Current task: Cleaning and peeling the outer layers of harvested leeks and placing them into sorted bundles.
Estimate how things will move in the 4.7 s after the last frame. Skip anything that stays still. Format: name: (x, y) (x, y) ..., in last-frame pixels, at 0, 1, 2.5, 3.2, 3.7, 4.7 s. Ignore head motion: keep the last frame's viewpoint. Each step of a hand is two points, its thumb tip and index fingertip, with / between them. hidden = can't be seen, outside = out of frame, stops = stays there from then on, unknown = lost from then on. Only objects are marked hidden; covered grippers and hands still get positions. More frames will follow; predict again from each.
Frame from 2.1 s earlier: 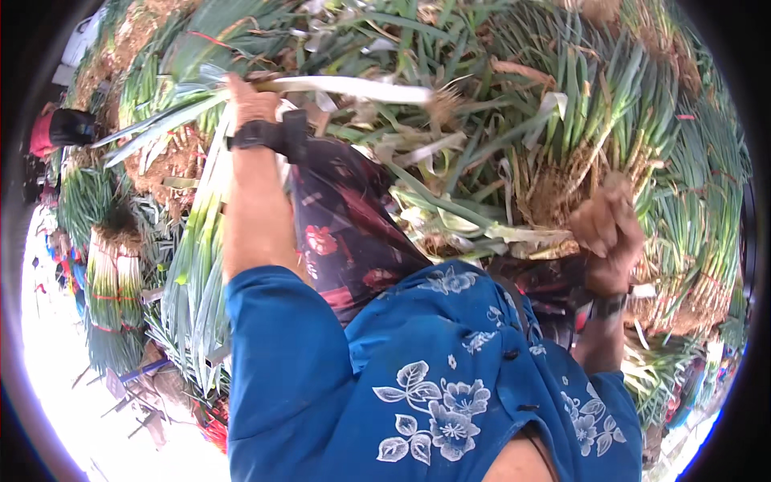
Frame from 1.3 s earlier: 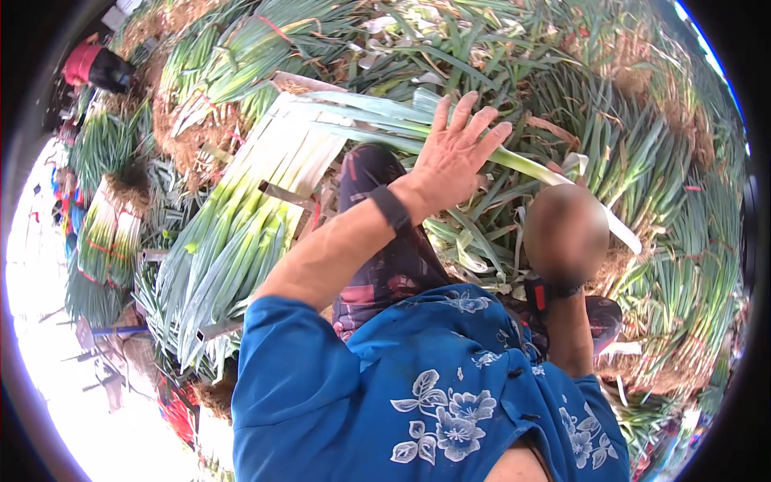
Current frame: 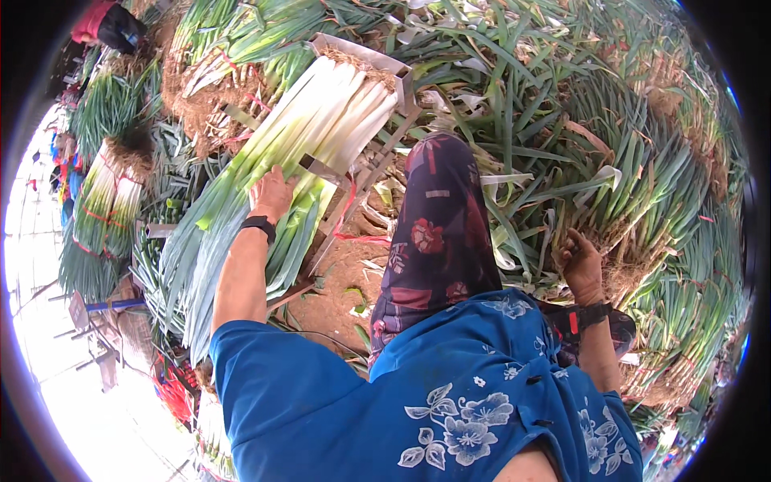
long leek with blue-green leaves: hidden (647, 204) (673, 232) (656, 221) (636, 194) (590, 147)
left hand: (295, 175)/(276, 174) (288, 162)/(275, 141) (644, 240)/(637, 243) (664, 213)/(661, 216) (665, 173)/(662, 173) (617, 137)/(611, 129)
right hand: (578, 231)/(568, 227) (618, 245)/(612, 246) (664, 248)/(661, 244) (642, 291)/(637, 286) (638, 250)/(628, 247) (620, 178)/(608, 172)

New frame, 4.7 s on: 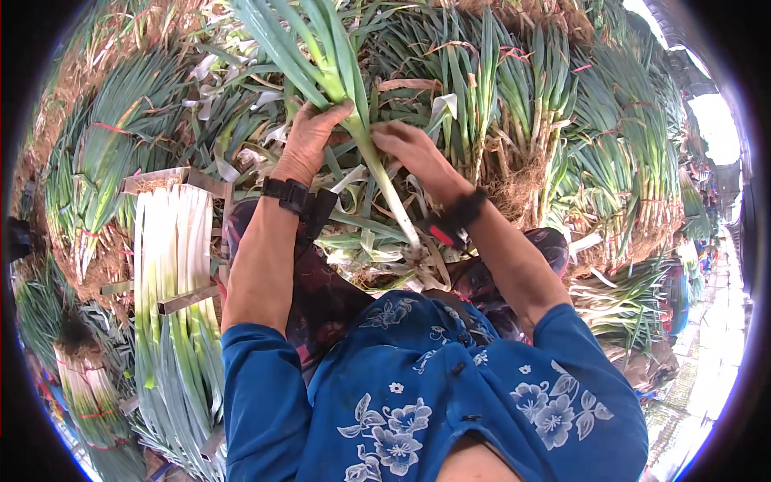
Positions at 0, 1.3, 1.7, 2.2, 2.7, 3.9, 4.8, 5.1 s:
long leek with blue-green leaves: (352, 120) (297, 121) (227, 123) (311, 123) (302, 121) (288, 132) (254, 164) (258, 160)
left hand: (347, 98)/(345, 92) (292, 111)/(296, 97) (212, 106)/(228, 92) (304, 116)/(314, 99) (313, 133)/(326, 105) (390, 241)/(392, 247) (211, 139)/(251, 132) (220, 135)/(257, 135)
right hand: (378, 139)/(371, 137) (354, 162)/(348, 175) (415, 241)/(423, 240) (359, 195)/(347, 196) (372, 199)/(370, 188) (397, 224)/(377, 246) (346, 196)/(318, 227) (323, 206)/(303, 214)

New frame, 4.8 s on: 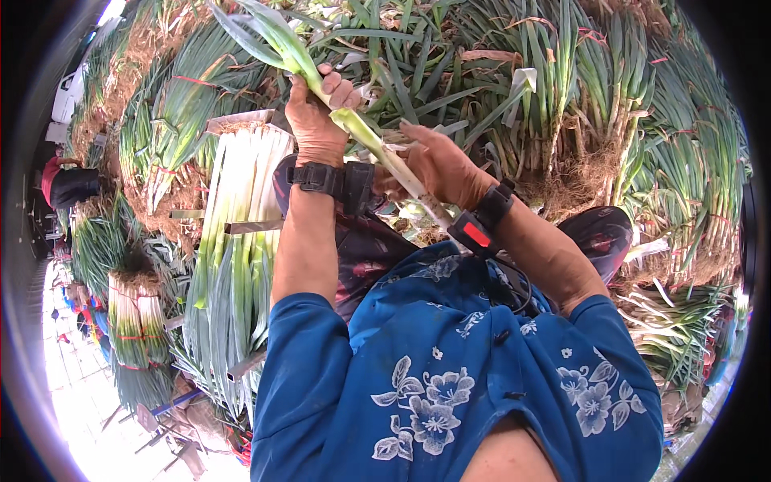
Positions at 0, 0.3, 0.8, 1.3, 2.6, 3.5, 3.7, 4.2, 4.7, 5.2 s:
long leek with blue-green leaves: (328, 99) (331, 95) (264, 102) (365, 95) (299, 89) (286, 95) (283, 102) (254, 77) (333, 78) (203, 146)
left hand: (288, 67)/(322, 65) (295, 63)/(326, 64) (230, 79)/(255, 75) (347, 66)/(363, 70) (268, 61)/(284, 66) (234, 75)/(248, 75) (242, 81)/(255, 83) (224, 71)/(237, 70) (369, 100)/(363, 88) (191, 154)/(191, 131)
right hand: (401, 122)/(375, 149) (382, 132)/(365, 139) (480, 196)/(477, 194) (387, 126)/(381, 109) (427, 110)/(418, 97) (450, 148)/(435, 178) (456, 180)/(462, 206) (464, 146)/(452, 127) (460, 57)/(418, 62) (492, 48)/(480, 51)

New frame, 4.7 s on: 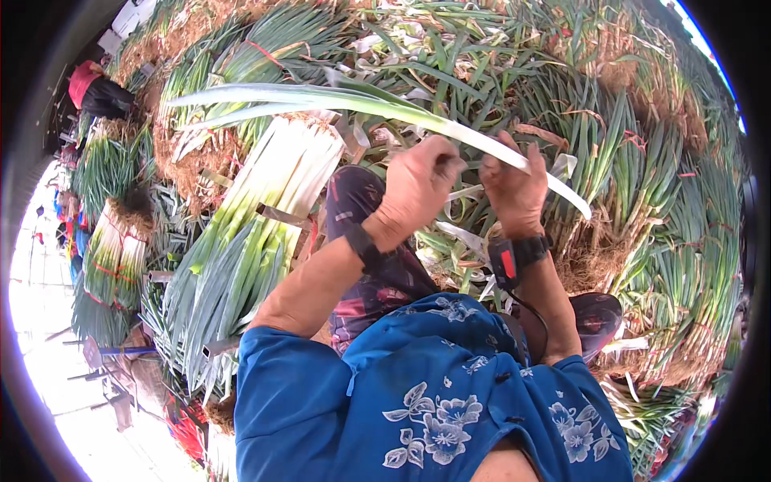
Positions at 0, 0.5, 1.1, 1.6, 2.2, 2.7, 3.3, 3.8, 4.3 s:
long leek with blue-green leaves: (422, 118) (281, 129) (238, 213) (266, 226) hidden hidden hidden hidden hidden
left hand: (454, 154)/(453, 142) (269, 132)/(278, 110) (243, 218)/(235, 211) (273, 229)/(268, 217) (272, 233)/(269, 219) (215, 279)/(218, 276) (261, 342)/(251, 337) (212, 347)/(202, 334) (207, 342)/(209, 337)
right hand: (535, 143)/(499, 134) (559, 142)/(550, 142) (542, 190)/(535, 187) (538, 213)/(533, 211) (473, 165)/(464, 165) (526, 235)/(521, 232) (520, 254)/(515, 255) (517, 253)/(511, 254) (514, 258)/(508, 258)

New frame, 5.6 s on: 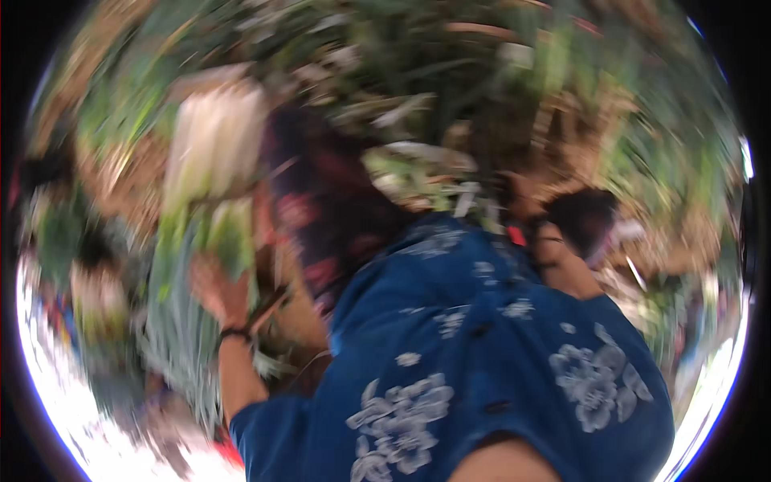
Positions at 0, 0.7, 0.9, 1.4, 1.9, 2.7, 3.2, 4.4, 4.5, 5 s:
leek with fanned green leaves: hidden (560, 72) (564, 78) (580, 62) (452, 34) (376, 15) (305, 30) (349, 3) (331, 5) (292, 12)
left hand: (232, 267)/(211, 249) (207, 256)/(178, 244) (173, 213)/(144, 198) (534, 35)/(520, 33) (434, 5)/(429, 8) outside (267, 7)/(274, 7) outside outside outside
right hand: (499, 170)/(494, 173) (540, 127)/(544, 130) (548, 122)/(550, 126) (563, 138)/(544, 130) (489, 162)/(485, 142) (410, 15)/(404, 18) (513, 87)/(505, 86) (405, 30)/(396, 32) (431, 49)/(427, 50) (554, 83)/(550, 82)

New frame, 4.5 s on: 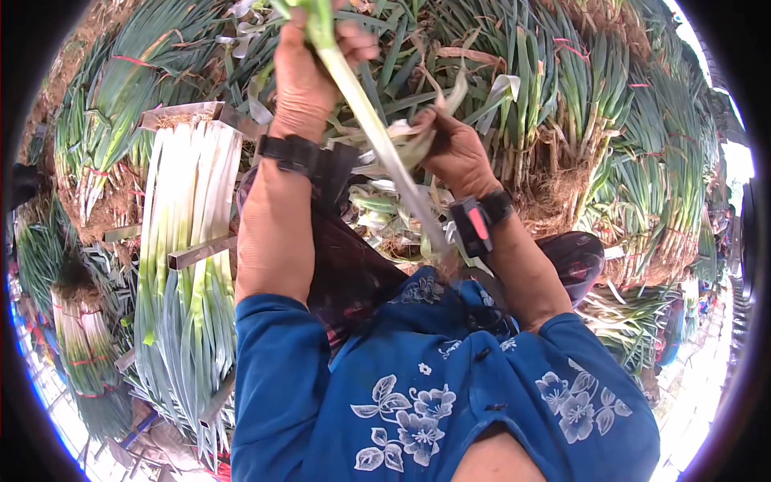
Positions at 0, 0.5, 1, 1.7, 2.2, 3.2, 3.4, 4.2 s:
leek with fanned green leaves: (329, 54) (278, 56) (306, 30) (355, 34) (369, 43) (392, 45) (388, 33) (245, 60)
left hand: (290, 3)/(342, 1) (234, 28)/(272, 17) (293, 19)/(320, 22) (340, 22)/(341, 16) (362, 28)/(356, 10) (382, 41)/(366, 10) (387, 18)/outside (223, 39)/(215, 37)
right hand: (435, 104)/(431, 106) (554, 135)/(549, 131) (331, 82)/(325, 74) (370, 74)/(362, 69) (382, 82)/(373, 77) (394, 82)/(383, 77) (404, 81)/(392, 67) (518, 149)/(513, 143)

